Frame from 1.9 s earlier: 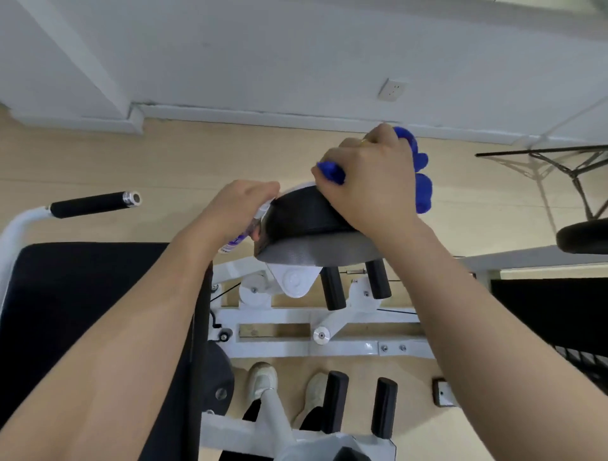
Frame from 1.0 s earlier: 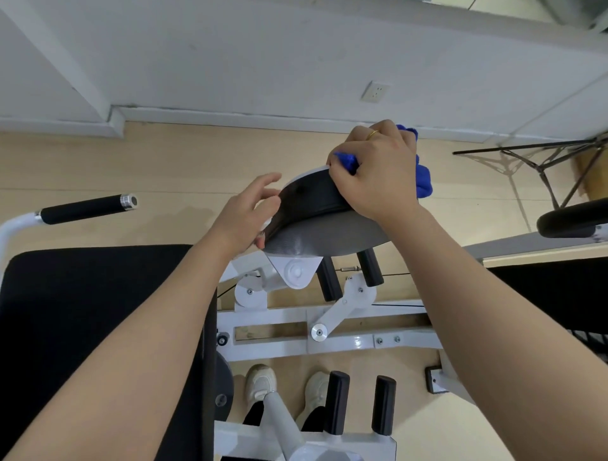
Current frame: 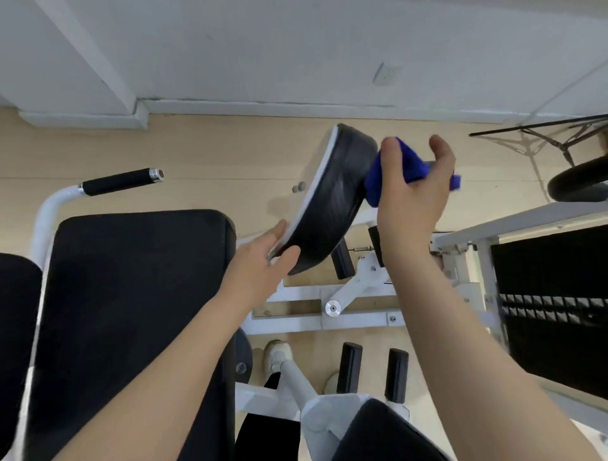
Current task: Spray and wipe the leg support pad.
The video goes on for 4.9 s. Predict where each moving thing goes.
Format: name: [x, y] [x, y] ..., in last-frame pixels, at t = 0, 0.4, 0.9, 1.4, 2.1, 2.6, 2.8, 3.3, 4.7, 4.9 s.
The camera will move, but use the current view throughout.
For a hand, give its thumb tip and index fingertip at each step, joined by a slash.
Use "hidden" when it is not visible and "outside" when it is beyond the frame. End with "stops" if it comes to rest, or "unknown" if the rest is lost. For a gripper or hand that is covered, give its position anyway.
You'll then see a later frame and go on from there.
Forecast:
blue cloth: [404, 166] [387, 212] [361, 269] [338, 272] [316, 302] [305, 295] [311, 295] [318, 318] [291, 304] [290, 302]
small clear spray bottle: [301, 218] [315, 236] [334, 228] [334, 229] [340, 238] [334, 232] [338, 236] [338, 245] [335, 242] [334, 241]
black leg support pad with white backing: [328, 195] [338, 223] [340, 208] [328, 205] [339, 219] [336, 215] [336, 215] [334, 223] [339, 215] [338, 214]
left hand: [291, 246]/[287, 219] [347, 254]/[353, 163] [363, 248]/[376, 193] [350, 237]/[372, 191] [366, 247]/[376, 192] [359, 241]/[372, 187] [361, 242]/[373, 191] [361, 251]/[372, 197] [359, 244]/[372, 194] [357, 245]/[371, 195]
right hand: [386, 139]/[410, 139] [345, 211]/[355, 226] [374, 267]/[378, 256] [363, 257]/[373, 254] [322, 307]/[331, 292] [319, 282]/[314, 287] [330, 286]/[328, 276] [329, 314]/[331, 312] [318, 300]/[317, 298] [314, 296]/[312, 290]

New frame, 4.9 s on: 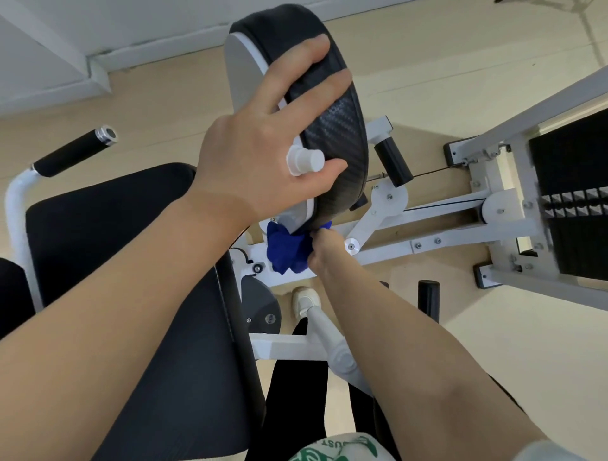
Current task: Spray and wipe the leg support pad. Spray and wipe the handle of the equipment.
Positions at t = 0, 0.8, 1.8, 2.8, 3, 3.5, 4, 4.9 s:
blue cloth: [289, 248] [296, 252] [380, 183] [454, 46] [452, 80] [441, 46] [455, 71] outside
small clear spray bottle: [303, 160] [305, 165] [334, 47] [348, 55] [354, 53] [356, 75] [367, 69] [541, 296]
black leg support pad with white backing: [299, 119] [295, 124] [367, 88] [375, 126] [378, 125] [370, 145] [368, 147] [344, 98]
left hand: [335, 158]/[341, 78] [334, 165]/[339, 87] [343, 60]/outside [403, 22]/[364, 9] [416, 19]/[375, 11] [401, 50]/[391, 17] [410, 45]/[421, 12] outside/[591, 263]
right hand: [314, 237]/[311, 230] [324, 230]/[326, 226] [404, 134]/[466, 65] outside [444, 29]/[423, 15] [430, 9]/[410, 12] [452, 19]/[418, 17] outside

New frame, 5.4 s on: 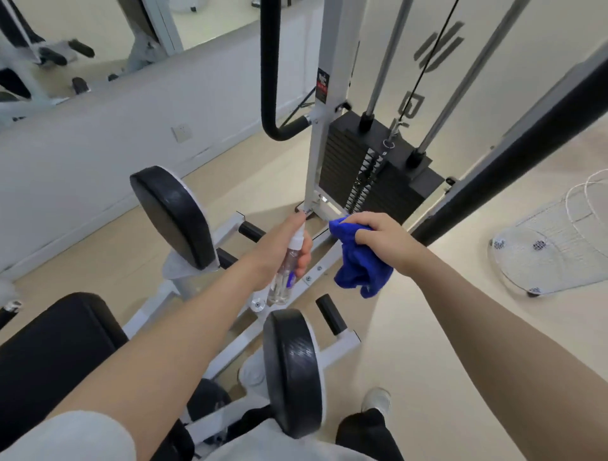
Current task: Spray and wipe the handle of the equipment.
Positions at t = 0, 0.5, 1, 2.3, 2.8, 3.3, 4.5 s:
blue cloth: [359, 260] [488, 319] [470, 295] [538, 268] [494, 270] [435, 262] [436, 272]
small clear spray bottle: [287, 268] [437, 336] [432, 302] hidden hidden [427, 267] [417, 251]
left hand: [305, 213]/[306, 253] [458, 265]/[468, 303] [450, 246]/[454, 279] [454, 226]/[454, 249] [426, 253]/[434, 277] [444, 261]/[405, 230] [429, 243]/[414, 230]
right hand: [350, 236]/[336, 236] [446, 288]/[439, 290] [441, 263]/[438, 259] [517, 238]/[517, 246] [477, 241]/[473, 244] [421, 235]/[411, 233] [427, 253]/[411, 238]

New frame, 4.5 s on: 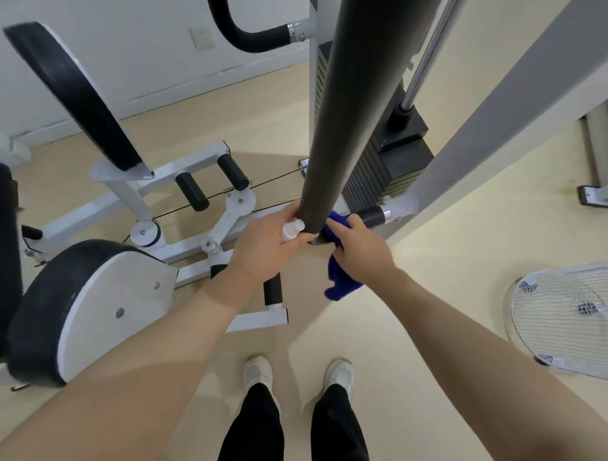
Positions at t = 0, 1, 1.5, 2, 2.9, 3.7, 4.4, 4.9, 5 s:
blue cloth: [339, 273] [366, 213] [363, 262] [330, 282] [368, 276] [342, 270] [312, 284] [341, 271] [328, 276]
small clear spray bottle: [292, 230] [294, 227] [289, 227] [286, 226] [285, 230] [282, 227] [288, 221] [264, 243] [263, 247]
left hand: [310, 225]/[306, 202] [310, 223]/[309, 198] [309, 226]/[308, 200] [309, 226]/[308, 198] [309, 229]/[302, 200] [308, 231]/[302, 204] [313, 233]/[310, 213] [280, 245]/[280, 226] [279, 248]/[279, 230]
right hand: [338, 245]/[327, 219] [374, 226]/[365, 204] [366, 227]/[366, 200] [333, 246]/[321, 217] [377, 249]/[371, 219] [347, 245]/[346, 248] [317, 261]/[315, 261] [347, 258]/[340, 234] [327, 253]/[323, 223]

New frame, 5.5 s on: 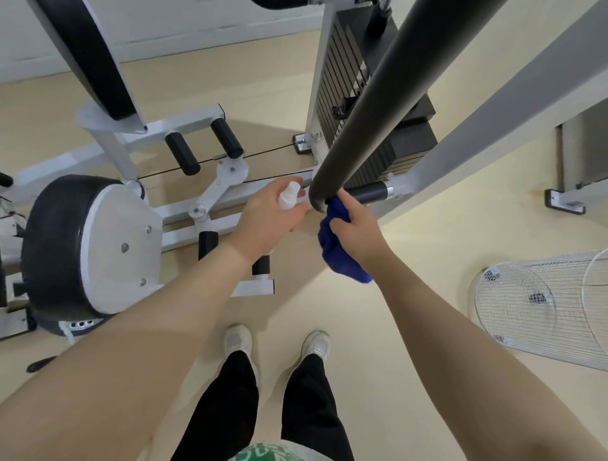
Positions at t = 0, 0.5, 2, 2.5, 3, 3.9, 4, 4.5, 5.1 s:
blue cloth: [337, 247] [325, 219] [453, 224] [466, 195] [452, 144] outside hidden outside [367, 203]
small clear spray bottle: [288, 197] [285, 182] [321, 154] [305, 156] [314, 102] outside outside [307, 24] [262, 158]
left hand: [308, 196]/[304, 176] [304, 182]/[310, 171] [409, 31]/[388, 136] [379, 73]/[363, 136] [366, 13]/[353, 88] outside outside outside [290, 143]/[320, 128]
right hand: [336, 223]/[330, 185] [325, 231]/[322, 205] [471, 142]/[439, 118] [488, 103]/[450, 89] [490, 60]/outside outside unknown

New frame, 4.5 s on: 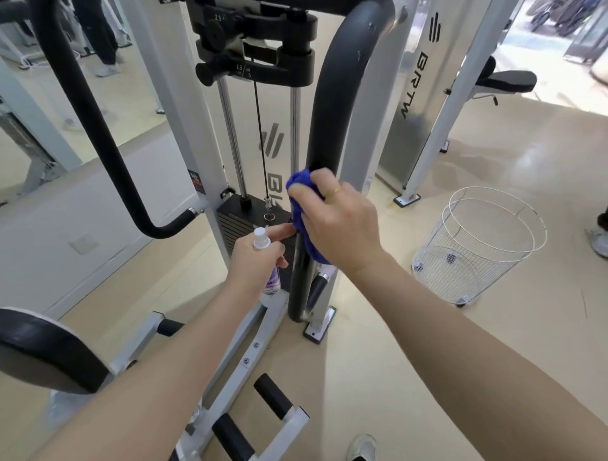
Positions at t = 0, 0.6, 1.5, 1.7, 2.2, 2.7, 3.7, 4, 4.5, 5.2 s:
blue cloth: [303, 209] [326, 299] [300, 225] [306, 238] [334, 150] [369, 98] [388, 125] [393, 113] [396, 97] [393, 107]
small clear spray bottle: [268, 266] [263, 323] [269, 253] [270, 228] [279, 170] [291, 151] [290, 74] [295, 85] [290, 107] [283, 139]
left hand: [278, 247]/[293, 225] [270, 304]/[279, 286] [278, 189]/[295, 196] [277, 158]/[301, 172] [282, 83]/[313, 115] [295, 70]/[326, 109] [339, 8]/[319, 54] [346, 7]/[329, 55] [343, 75]/[332, 99] [320, 97]/[310, 111]
right hand: [308, 204]/[299, 194] [295, 315]/[285, 307] [300, 207]/[295, 198] [298, 213]/[294, 210] [331, 103]/[317, 94] [385, 34]/[361, 9] [396, 69]/[383, 57] [407, 50]/[393, 32] [393, 10]/outside [386, 29]/[354, 7]

